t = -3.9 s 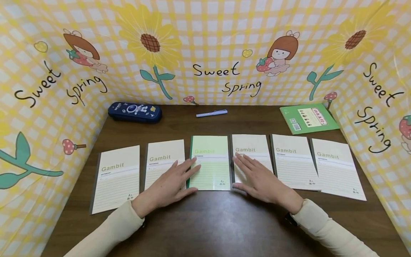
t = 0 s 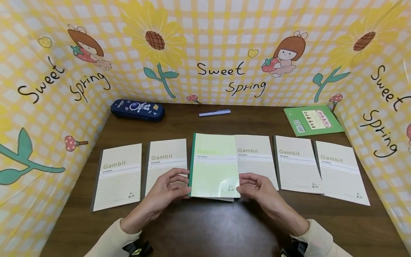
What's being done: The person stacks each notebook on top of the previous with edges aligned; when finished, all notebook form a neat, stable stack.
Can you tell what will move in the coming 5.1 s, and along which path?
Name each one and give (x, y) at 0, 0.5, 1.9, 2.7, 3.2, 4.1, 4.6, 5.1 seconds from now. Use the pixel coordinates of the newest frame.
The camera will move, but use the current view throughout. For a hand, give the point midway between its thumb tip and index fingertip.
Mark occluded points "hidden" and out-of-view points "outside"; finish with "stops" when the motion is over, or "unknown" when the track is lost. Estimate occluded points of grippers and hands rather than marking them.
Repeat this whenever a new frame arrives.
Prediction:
light green Gambit notebook: (215, 165) (231, 156) (256, 160) stops
left hand: (184, 180) (200, 171) (231, 175) (230, 174) (223, 169) (165, 175) (162, 190) (166, 193)
right hand: (229, 182) (246, 173) (270, 173) (268, 174) (253, 169) (202, 180) (176, 198) (180, 199)

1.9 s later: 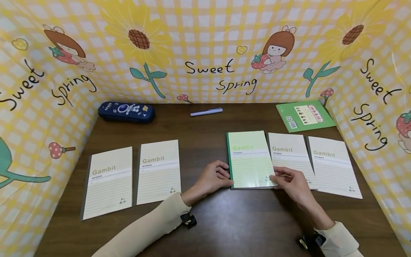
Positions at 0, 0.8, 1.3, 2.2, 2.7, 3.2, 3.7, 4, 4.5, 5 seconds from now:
light green Gambit notebook: (249, 159) (246, 163) (240, 164) stops
cream Gambit notebook: (158, 171) (158, 171) (158, 171) (158, 171) (156, 171) (159, 171) (172, 169) (181, 168) stops
left hand: (224, 175) (223, 174) (215, 170) (155, 179) (154, 194) (158, 197) (175, 202) (182, 202) (173, 183) (154, 174)
right hand: (263, 171) (261, 173) (246, 169) (195, 182) (168, 202) (173, 203) (190, 197) (197, 197) (196, 192) (199, 176)

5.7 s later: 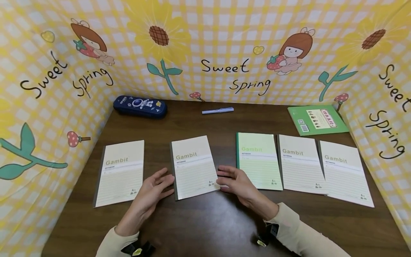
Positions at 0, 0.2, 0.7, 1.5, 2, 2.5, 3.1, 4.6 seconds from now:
cream Gambit notebook: (194, 166) (194, 168) (196, 168) (218, 161) (236, 160) (251, 158) (260, 160) (259, 161)
left hand: (163, 172) (166, 175) (168, 176) (189, 169) (208, 167) (222, 165) (233, 166) (231, 168)
right hand: (211, 173) (209, 176) (209, 175) (231, 170) (248, 170) (262, 167) (272, 167) (266, 164)

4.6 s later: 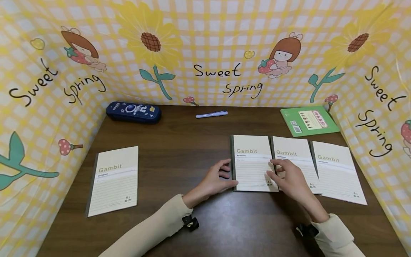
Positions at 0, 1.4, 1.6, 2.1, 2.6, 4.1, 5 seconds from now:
cream Gambit notebook: (114, 180) (114, 180) (114, 180) (114, 180) (114, 177) (178, 160) (185, 159)
left hand: (227, 170) (155, 176) (143, 178) (116, 183) (116, 191) (176, 186) (182, 183)
right hand: (261, 166) (175, 186) (163, 193) (139, 202) (128, 209) (191, 187) (197, 184)

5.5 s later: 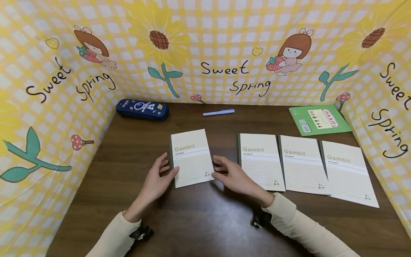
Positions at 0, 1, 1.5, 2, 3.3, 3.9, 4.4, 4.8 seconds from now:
cream Gambit notebook: (192, 157) (193, 161) (195, 161) (205, 157) (260, 159) stops
left hand: (166, 159) (167, 166) (168, 165) (179, 161) (231, 162) (235, 163) (236, 162) (249, 163)
right hand: (206, 164) (207, 170) (209, 169) (219, 165) (273, 170) (275, 172) (280, 168) (289, 170)

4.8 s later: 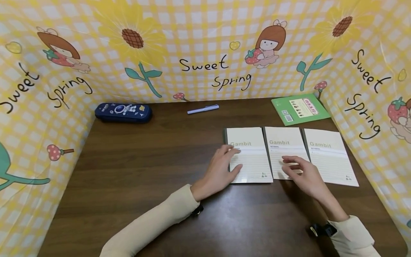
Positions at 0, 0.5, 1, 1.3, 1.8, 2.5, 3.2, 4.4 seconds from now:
cream Gambit notebook: (287, 151) (287, 151) (287, 151) (287, 153) (289, 162) (292, 168) (294, 168) (299, 173)
left hand: (235, 158) (269, 177) (277, 186) (277, 187) (279, 199) (279, 193) (270, 187) (273, 189)
right hand: (274, 162) (283, 165) (281, 171) (281, 171) (283, 183) (297, 181) (310, 185) (316, 194)

